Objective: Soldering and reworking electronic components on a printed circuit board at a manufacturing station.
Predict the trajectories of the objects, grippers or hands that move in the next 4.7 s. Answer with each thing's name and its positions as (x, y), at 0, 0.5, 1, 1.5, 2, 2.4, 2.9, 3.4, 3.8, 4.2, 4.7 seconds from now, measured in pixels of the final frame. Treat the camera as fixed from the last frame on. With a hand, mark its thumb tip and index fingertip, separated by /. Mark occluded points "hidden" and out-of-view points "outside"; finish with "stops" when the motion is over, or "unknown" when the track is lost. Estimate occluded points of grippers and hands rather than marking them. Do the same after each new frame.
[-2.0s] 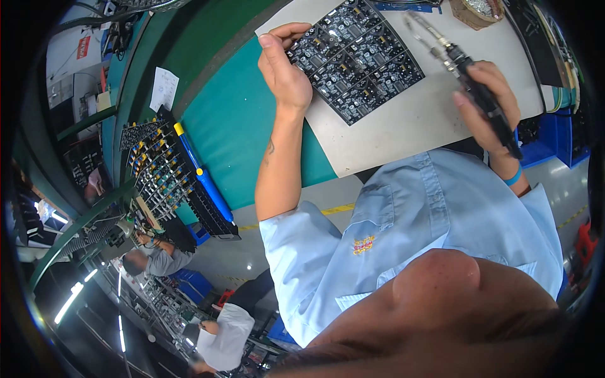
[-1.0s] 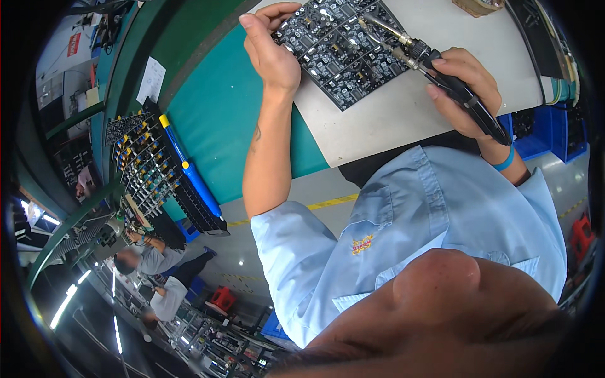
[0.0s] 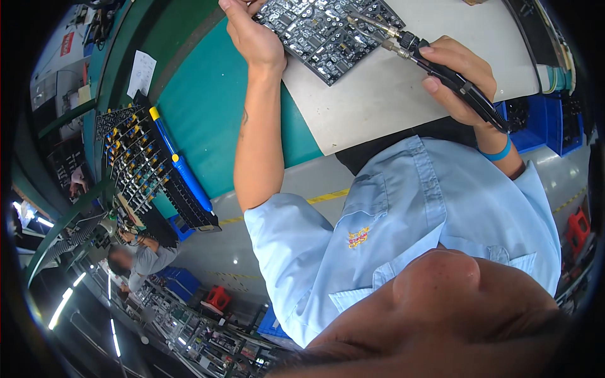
black soldering iron with solder feed tube: (433, 64) (433, 69) (431, 68) (430, 98) (427, 97) (435, 85) (427, 91) (427, 90) (428, 90) (430, 85) (431, 76)
left hand: (219, 4)/outside (215, 9)/outside (215, 12)/outside (216, 12)/outside (216, 14)/(254, 1) (217, 13)/outside (216, 14)/outside (219, 13)/(257, 3) (218, 14)/outside (211, 18)/outside unknown
right hand: (425, 81)/(421, 53) (425, 82)/(419, 58) (427, 80)/(419, 56) (430, 111)/(419, 88) (428, 111)/(415, 89) (434, 104)/(424, 78) (425, 104)/(414, 83) (425, 105)/(413, 83) (425, 104)/(414, 80) (427, 102)/(418, 77) (429, 94)/(419, 69)

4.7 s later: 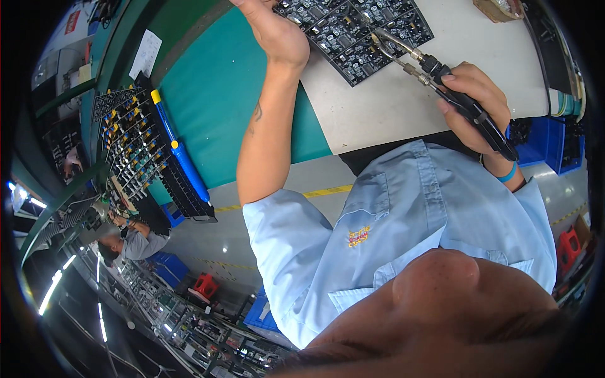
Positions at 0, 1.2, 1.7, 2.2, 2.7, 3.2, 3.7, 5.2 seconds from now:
black soldering iron with solder feed tube: (450, 88) (443, 88) (441, 87) (480, 83) (518, 74) (464, 69) (463, 70) (460, 75)
right hand: (445, 105)/(440, 79) (439, 103)/(434, 77) (437, 102)/(433, 76) (472, 99)/(477, 74) (502, 80)/(521, 60) (449, 86)/(456, 56) (451, 88)/(457, 59) (449, 90)/(454, 63)

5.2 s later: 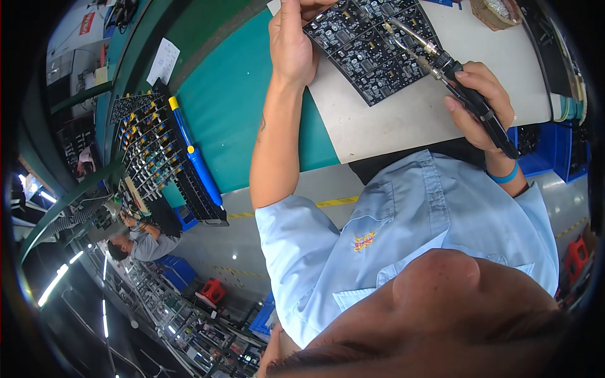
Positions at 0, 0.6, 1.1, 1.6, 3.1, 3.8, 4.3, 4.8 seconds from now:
black soldering iron with solder feed tube: (459, 85) (437, 90) (433, 86) (501, 80) (435, 81) (521, 73) (481, 67) (482, 68)
right hand: (450, 101)/(452, 74) (435, 103)/(428, 77) (430, 100)/(422, 73) (483, 97)/(492, 71) (436, 95)/(428, 67) (503, 72)/(521, 54) (467, 80)/(477, 53) unknown

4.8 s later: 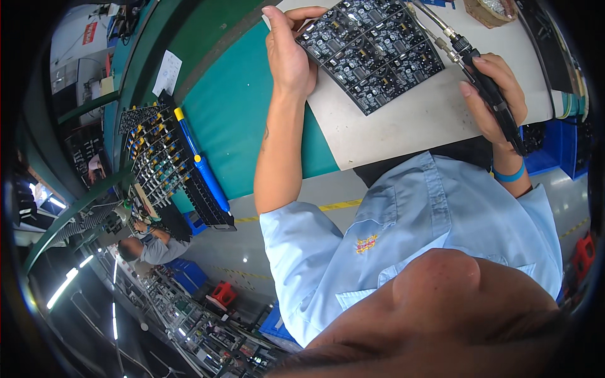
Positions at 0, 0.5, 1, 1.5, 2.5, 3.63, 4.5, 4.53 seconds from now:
black soldering iron with solder feed tube: (477, 70) (478, 72) (485, 72) (483, 70) (483, 65) (478, 58) (481, 42) (481, 41)
black circuit board panel: hidden hidden hidden hidden hidden (156, 222) (337, 42) (337, 42)
left hand: (265, 7)/(323, 9) (263, 9)/(323, 10) (261, 10)/(327, 12) (269, 7)/(326, 8) (200, 17)/outside (162, 211)/(155, 227) (288, 18)/(297, 11) (288, 18)/(297, 10)

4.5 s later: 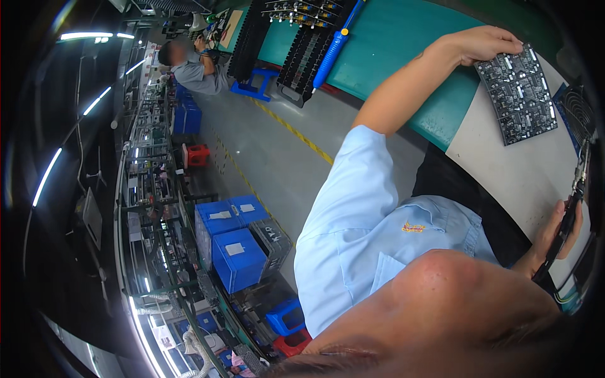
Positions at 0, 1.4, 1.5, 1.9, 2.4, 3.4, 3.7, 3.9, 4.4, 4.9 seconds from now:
black soldering iron with solder feed tube: (575, 198) (565, 206) (563, 204) (562, 205) (563, 204) (561, 203) (561, 199) (559, 198) (548, 200) (551, 205)
black circuit board panel: (517, 94) (508, 92) (507, 92) (508, 91) (507, 81) (499, 117) (502, 90) (503, 89) (503, 79) (515, 95)
left hand: (511, 50)/(517, 53) (508, 54)/(516, 49) (507, 54)/(514, 49) (506, 61)/(517, 48) (508, 58)/(513, 38) (510, 87)/(506, 73) (505, 52)/(501, 40) (503, 44)/(501, 34) (503, 39)/(500, 34) (514, 139)/(534, 112)
right hand: (564, 204)/(576, 200) (551, 201)/(570, 197) (549, 201)/(567, 196) (550, 202)/(568, 196) (550, 201)/(568, 196) (550, 197)/(569, 190) (549, 197)/(567, 187) (548, 198)/(565, 187) (537, 204)/(555, 190) (538, 204)/(558, 194)

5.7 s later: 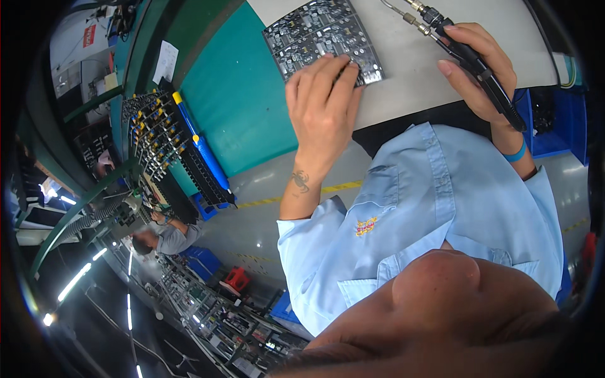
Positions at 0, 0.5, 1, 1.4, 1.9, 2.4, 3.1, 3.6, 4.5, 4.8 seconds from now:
black soldering iron with solder feed tube: (455, 45) (471, 53) (487, 123) (494, 159) (489, 160) (491, 159) (540, 38) (468, 49) (437, 73) (439, 71)
black circuit board panel: (321, 47) (346, 94) (360, 98) (365, 99) (366, 100) (365, 99) (340, 69) (331, 45) (310, 17) (310, 19)
left hand: (357, 88)/(354, 70) (393, 168)/(391, 164) (387, 128)/(405, 127) (398, 125)/(413, 117) (398, 126)/(411, 120) (398, 126)/(411, 122) (354, 88)/(378, 80) (310, 18)/(281, 6) outside outside
right hand: (446, 64)/(445, 31) (452, 66)/(459, 28) (491, 149)/(488, 111) (498, 183)/(492, 154) (493, 180)/(485, 154) (494, 181)/(486, 153) (514, 36)/(524, 8) (465, 72)/(464, 32) (441, 88)/(427, 64) (443, 87)/(428, 62)

